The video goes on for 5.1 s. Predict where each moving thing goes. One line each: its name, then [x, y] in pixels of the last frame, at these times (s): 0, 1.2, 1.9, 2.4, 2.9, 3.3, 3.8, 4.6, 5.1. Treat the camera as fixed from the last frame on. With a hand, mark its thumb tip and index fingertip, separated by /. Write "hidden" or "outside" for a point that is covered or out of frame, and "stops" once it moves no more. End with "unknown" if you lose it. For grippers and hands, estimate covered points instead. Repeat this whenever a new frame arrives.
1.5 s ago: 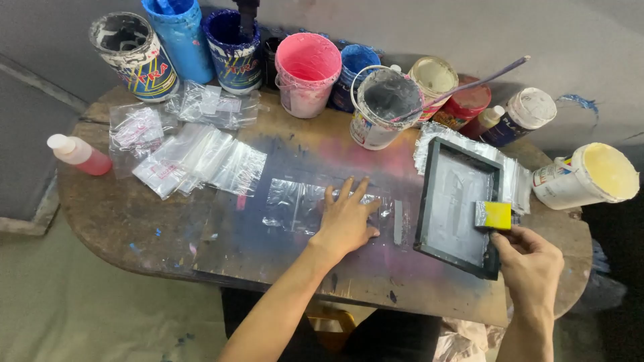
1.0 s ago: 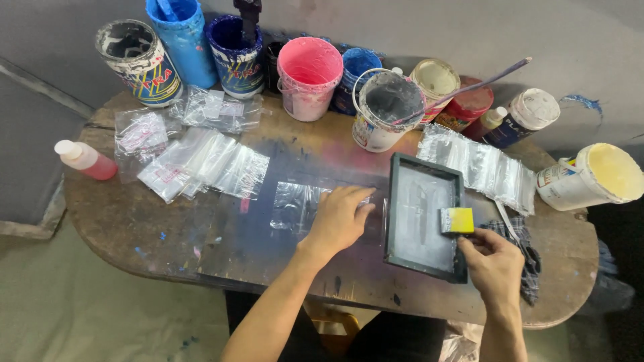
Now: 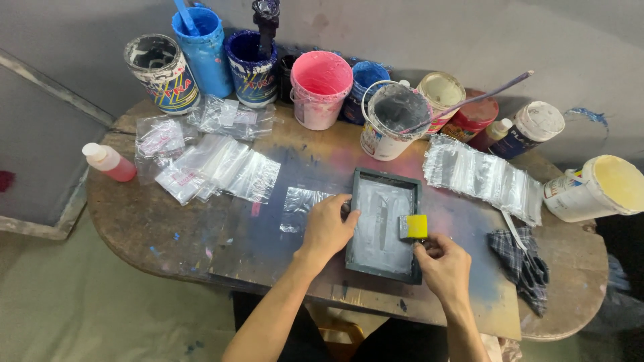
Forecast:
yellow squeegee: [414, 226] [410, 227] [399, 222] stops
left hand: [358, 212]/[350, 196] [354, 210]/[345, 196] [341, 207]/[333, 195] [347, 208]/[339, 197] [350, 208]/[342, 196] [351, 209]/[343, 197] [350, 208]/[342, 196] stops
right hand: [418, 247]/[418, 241] [414, 245]/[417, 237] [428, 242]/[424, 221] stops

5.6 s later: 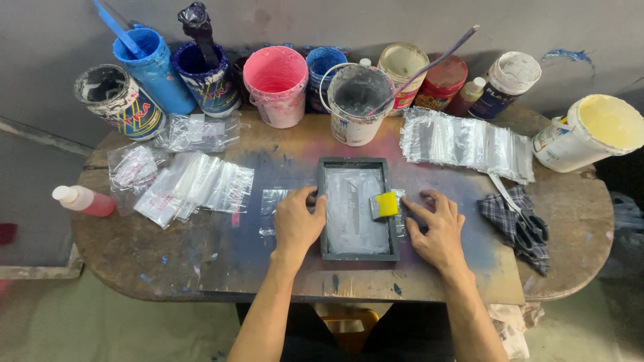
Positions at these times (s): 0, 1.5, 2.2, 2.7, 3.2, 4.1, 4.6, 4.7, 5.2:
right hand: [409, 223]/[403, 201] [409, 223]/[404, 200] [410, 224]/[405, 200] [410, 224]/[405, 201] [409, 224]/[404, 201] [409, 224]/[404, 200] [410, 220]/[407, 198] [412, 211]/[409, 195] [379, 194]/[388, 193]

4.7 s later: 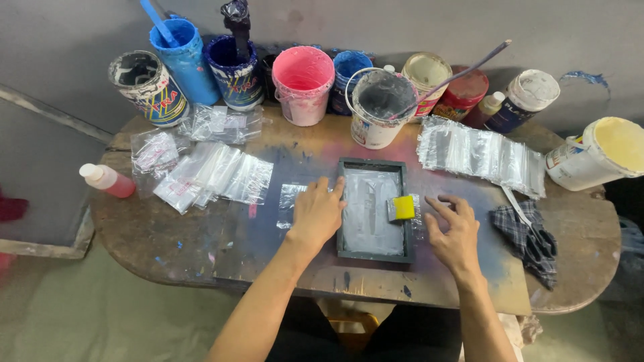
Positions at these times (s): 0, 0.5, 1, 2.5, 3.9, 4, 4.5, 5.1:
yellow squeegee: [401, 208] [393, 199] [373, 198] [381, 210] [364, 215] [364, 228] [368, 240] [364, 194]
right hand: [427, 216]/[425, 200] [397, 197]/[404, 197] [376, 204]/[374, 202] [389, 218]/[385, 208] [371, 219]/[362, 221] [373, 231]/[361, 230] [377, 244]/[373, 236] [373, 193]/[365, 196]

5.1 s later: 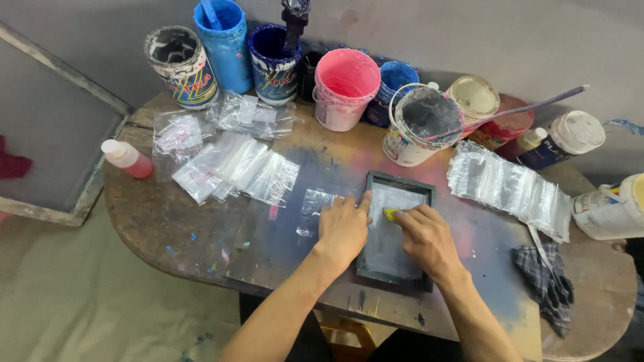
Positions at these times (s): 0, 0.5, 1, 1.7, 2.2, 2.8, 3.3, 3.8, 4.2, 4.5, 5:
yellow squeegee: [391, 214] [387, 267] [393, 203] [401, 236] [403, 218] [406, 222] [386, 241] [400, 219] [385, 217] [378, 253] [405, 235]
right hand: [402, 215]/[393, 217] [404, 267]/[393, 268] [403, 203]/[397, 204] [413, 240]/[409, 236] [412, 223]/[406, 221] [415, 226]/[412, 222] [400, 244]/[388, 246] [410, 225]/[406, 220] [400, 221]/[388, 221] [397, 257]/[380, 257] [415, 238]/[412, 232]

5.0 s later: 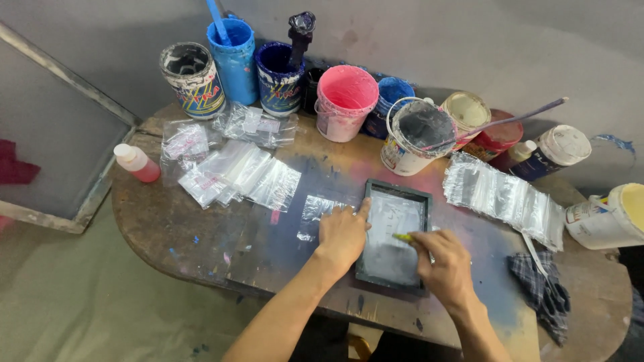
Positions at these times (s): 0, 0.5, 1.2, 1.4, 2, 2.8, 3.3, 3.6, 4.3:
yellow squeegee: [404, 237] [391, 222] [405, 227] [396, 203] [386, 221] [384, 254] [395, 253] [402, 213] [402, 238]
right hand: [414, 241]/[411, 234] [400, 225]/[395, 226] [412, 230]/[409, 228] [404, 206]/[401, 203] [392, 227]/[388, 227] [398, 260]/[386, 259] [409, 256]/[403, 251] [413, 219]/[407, 211] [415, 240]/[409, 238]

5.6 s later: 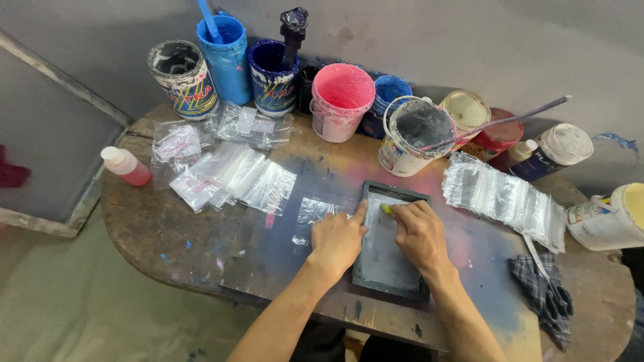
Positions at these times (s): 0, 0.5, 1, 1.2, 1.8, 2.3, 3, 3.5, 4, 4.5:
yellow squeegee: [387, 208] [384, 275] [423, 243] stops
left hand: [365, 228]/[366, 201] [365, 228]/[365, 203] [364, 226]/[365, 205] [364, 228]/[365, 206] [365, 225]/[352, 213] [362, 221]/[357, 219] [363, 222]/[356, 216] [364, 220]/[357, 210] stops
right hand: [400, 213]/[391, 209] [397, 278]/[390, 272] [430, 244]/[440, 232] [430, 240]/[441, 233] [441, 263]/[443, 223] stops

